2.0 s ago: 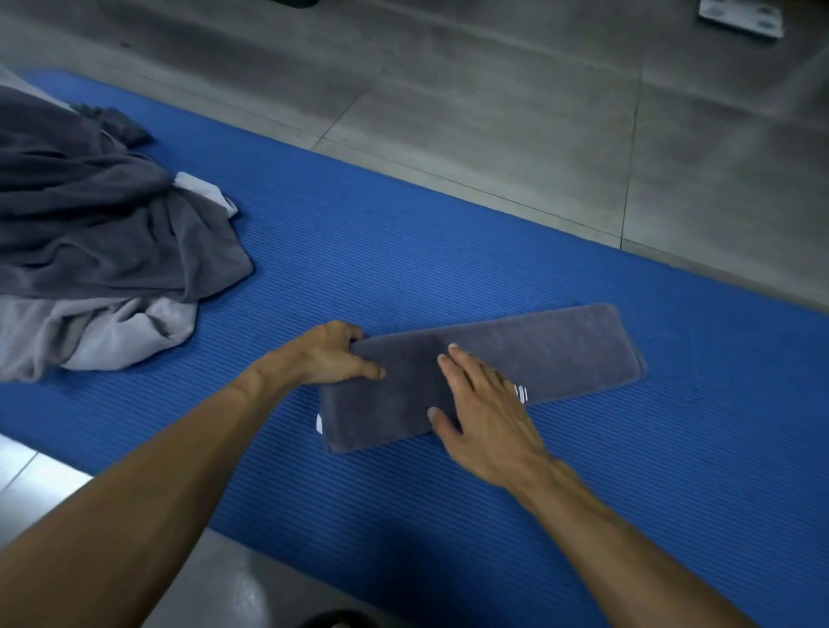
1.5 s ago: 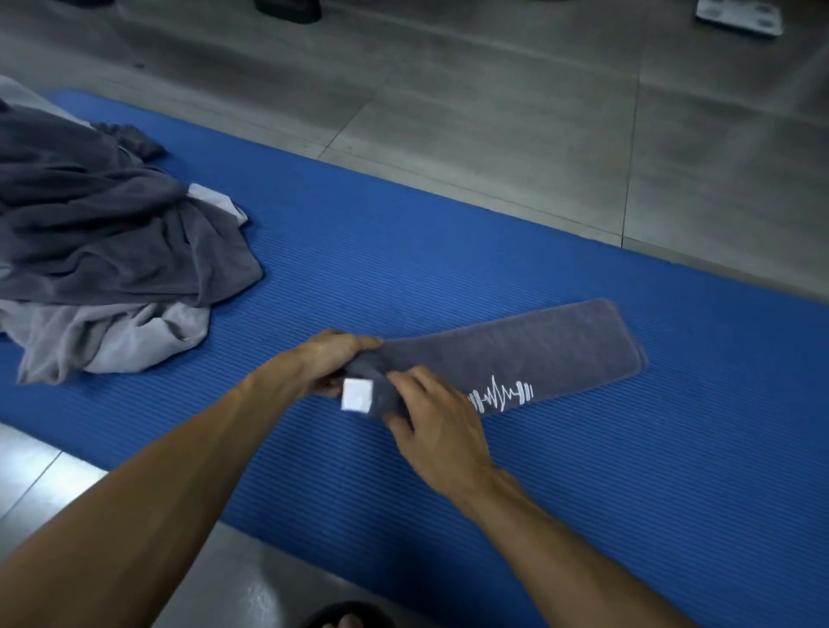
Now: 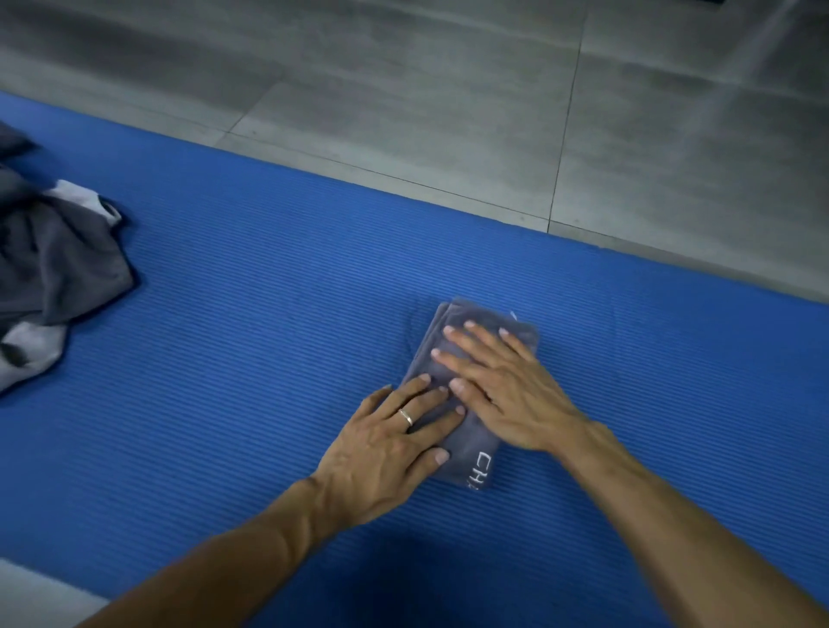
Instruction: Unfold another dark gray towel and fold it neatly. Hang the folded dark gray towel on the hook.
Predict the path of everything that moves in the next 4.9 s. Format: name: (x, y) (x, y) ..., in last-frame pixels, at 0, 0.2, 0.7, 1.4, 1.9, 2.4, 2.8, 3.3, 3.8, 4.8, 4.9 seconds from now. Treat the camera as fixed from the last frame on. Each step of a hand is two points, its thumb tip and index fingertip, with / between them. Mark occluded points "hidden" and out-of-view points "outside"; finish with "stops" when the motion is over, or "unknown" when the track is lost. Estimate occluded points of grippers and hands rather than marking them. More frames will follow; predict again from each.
dark gray towel with white logo: (469, 388) (468, 388) (467, 381) (379, 345) (451, 334) hidden hidden hidden hidden hidden hidden
left hand: (444, 443)/(455, 408) (445, 443)/(457, 408) (447, 490)/(478, 421) (360, 347)/(367, 314) (308, 387)/(308, 363) unknown
right hand: (456, 381)/(434, 346) (500, 325)/(492, 287) (527, 348)/(496, 305) (423, 348)/(437, 322) (468, 351)/(511, 323) unknown

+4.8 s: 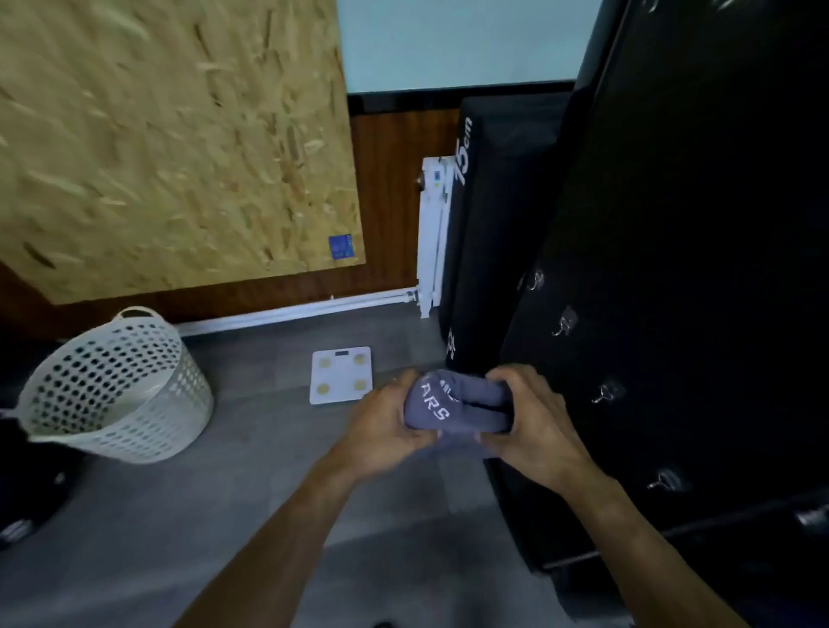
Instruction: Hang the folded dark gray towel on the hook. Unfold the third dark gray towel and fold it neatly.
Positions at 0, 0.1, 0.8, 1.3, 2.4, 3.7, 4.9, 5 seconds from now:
dark gray towel with white logo: (456, 408) (457, 374) (478, 289) (504, 294) (498, 298) (479, 295) hidden hidden
left hand: (438, 430)/(431, 385) (440, 394)/(435, 357) (477, 283)/(484, 279) (526, 278)/(523, 271) (515, 288)/(527, 286) (330, 396)/(317, 387) unknown
right hand: (479, 432)/(485, 384) (467, 391)/(477, 348) (506, 296)/(500, 284) (534, 302)/(532, 291) (518, 290)/(528, 299) (338, 349)/(334, 329) unknown

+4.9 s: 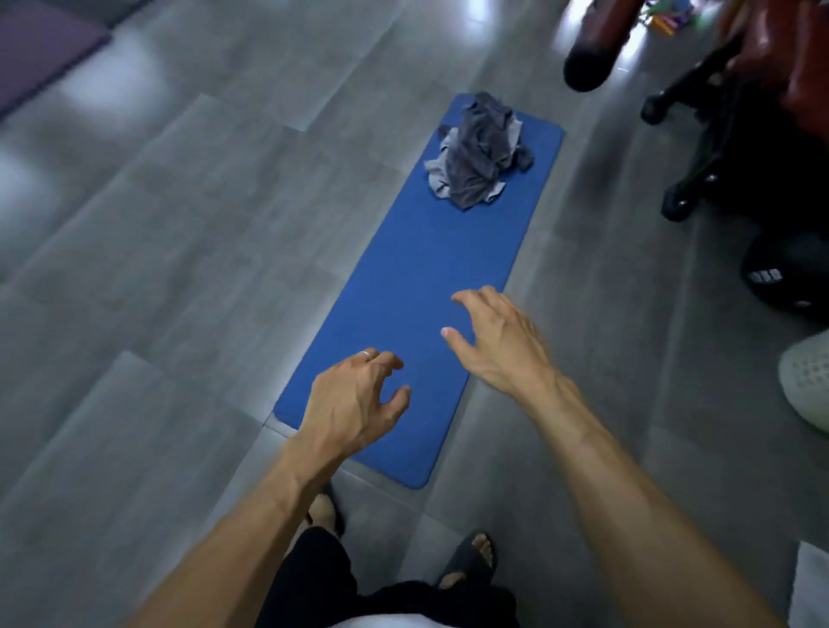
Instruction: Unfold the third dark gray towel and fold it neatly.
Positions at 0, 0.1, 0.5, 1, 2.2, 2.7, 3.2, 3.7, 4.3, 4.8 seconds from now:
dark gray towel with white logo: (474, 175) (474, 175) (474, 175) (474, 175) (474, 175) (472, 176) (477, 160) (448, 227) (409, 291) (420, 313)
left hand: (411, 384)/(399, 367) (333, 349)/(329, 336) (144, 231)/(148, 222) (137, 74)/(142, 74) (432, 69)/(439, 73) (456, 139)/(470, 144) (480, 123)/(487, 129) (446, 189)/(459, 195) (417, 261)/(427, 269) (398, 333)/(419, 339)
right hand: (446, 327)/(457, 299) (372, 292)/(386, 265) (193, 167)/(210, 145) (191, 28)/(209, 21) (463, 71)/(476, 77) (457, 152)/(474, 157) (476, 156)/(480, 150) (443, 214)/(451, 214) (415, 281)/(426, 290) (390, 353)/(394, 361)

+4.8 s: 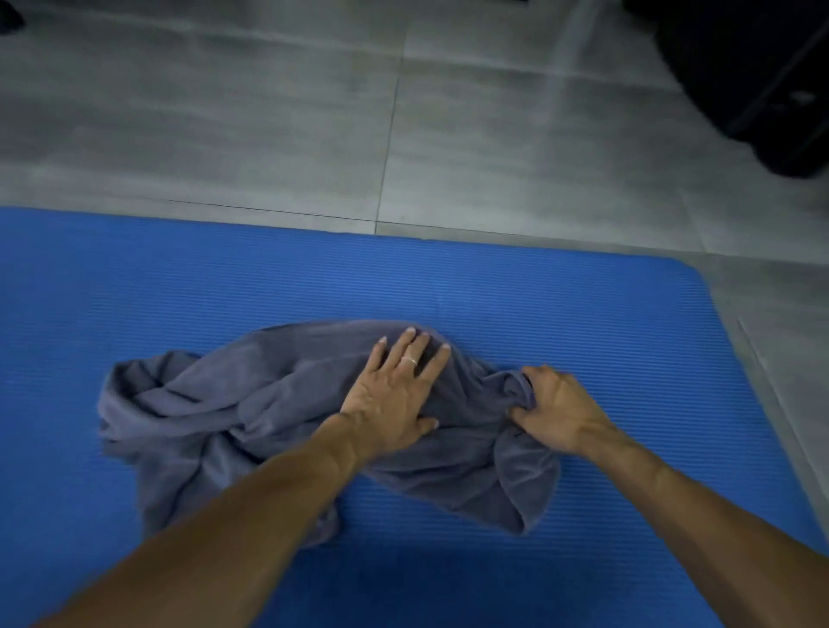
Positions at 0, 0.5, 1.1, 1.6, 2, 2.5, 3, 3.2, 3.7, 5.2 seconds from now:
dark gray towel with white logo: (330, 408) (398, 389) (441, 394) (418, 344) (399, 354) (452, 390) (429, 413) (438, 394) (413, 399) (248, 396)
left hand: (439, 415)/(443, 336) (540, 354)/(518, 308) (520, 306)/(540, 305) (534, 388)/(515, 373) (524, 439)/(510, 445) (577, 561)/(592, 532) (268, 372)/(262, 316) (264, 413)/(260, 355) (174, 427)/(176, 377) outside/(6, 387)
right hand: (505, 409)/(518, 390) (644, 324)/(603, 333) (585, 326)/(587, 309) (608, 380)/(623, 387) (600, 488)/(593, 472) (726, 578)/(714, 550) (407, 347)/(403, 349) (357, 360)/(354, 327) (374, 318)/(366, 297) (150, 308)/(144, 309)

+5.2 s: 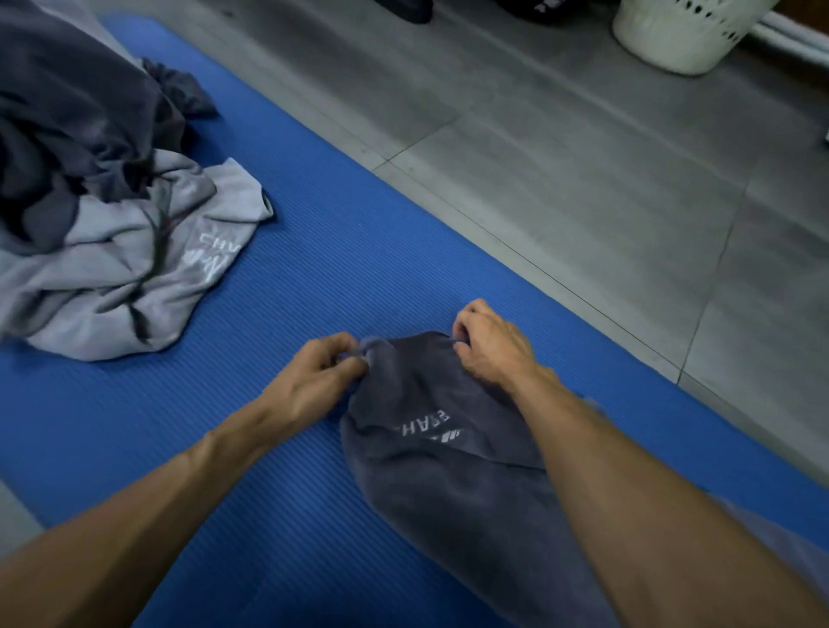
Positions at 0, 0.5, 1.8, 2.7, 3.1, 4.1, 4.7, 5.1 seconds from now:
dark gray towel with white logo: (518, 499) (422, 452) (384, 419) (415, 439) (462, 457) (596, 567) (638, 600) (638, 600)
left hand: (373, 361)/(364, 373) (263, 370)/(230, 386) (345, 332)/(335, 298) (366, 320)/(358, 291) (448, 305)/(443, 266) (662, 490)/(662, 430) (702, 548)/(702, 476) outside
right hand: (458, 341)/(453, 339) (388, 304)/(400, 276) (381, 223)/(384, 222) (419, 278)/(427, 263) (491, 325)/(503, 302) (765, 501)/(757, 493) (805, 585)/(798, 526) outside

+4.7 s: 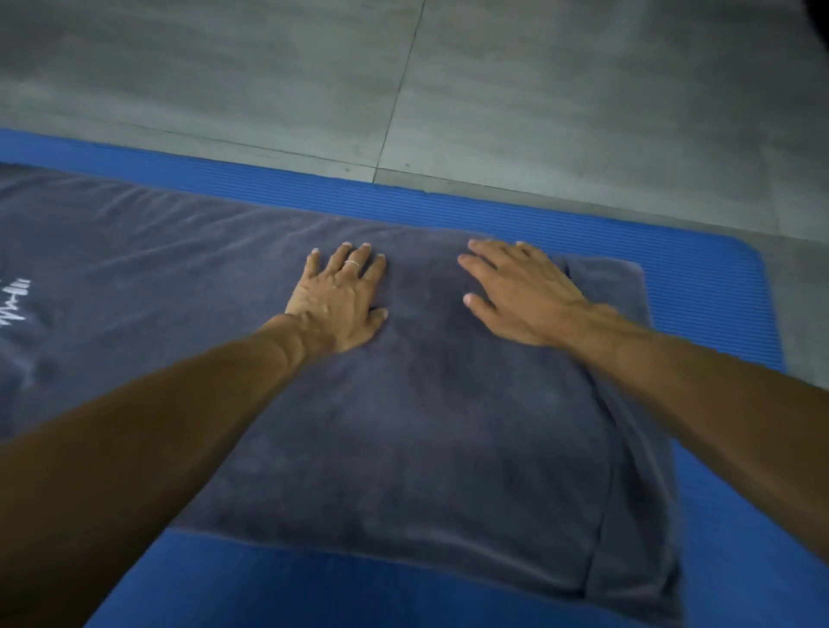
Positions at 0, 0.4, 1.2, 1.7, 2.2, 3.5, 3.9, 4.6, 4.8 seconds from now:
dark gray towel with white logo: (363, 375) (363, 375) (372, 385) (377, 372) (378, 382) (317, 352) (259, 343) (199, 327) (207, 316)
left hand: (389, 308)/(380, 249) (548, 553)/(543, 486) (551, 580)/(535, 472) (603, 502)/(575, 496) (602, 491)/(583, 469) (454, 425)/(471, 435) (278, 386)/(280, 383) outside outside
right hand: (465, 291)/(463, 247) outside/(668, 598) (621, 498)/(628, 490) (633, 276)/(631, 255) (632, 254)/(632, 243) (620, 289)/(584, 281) (450, 186)/(434, 194) outside outside

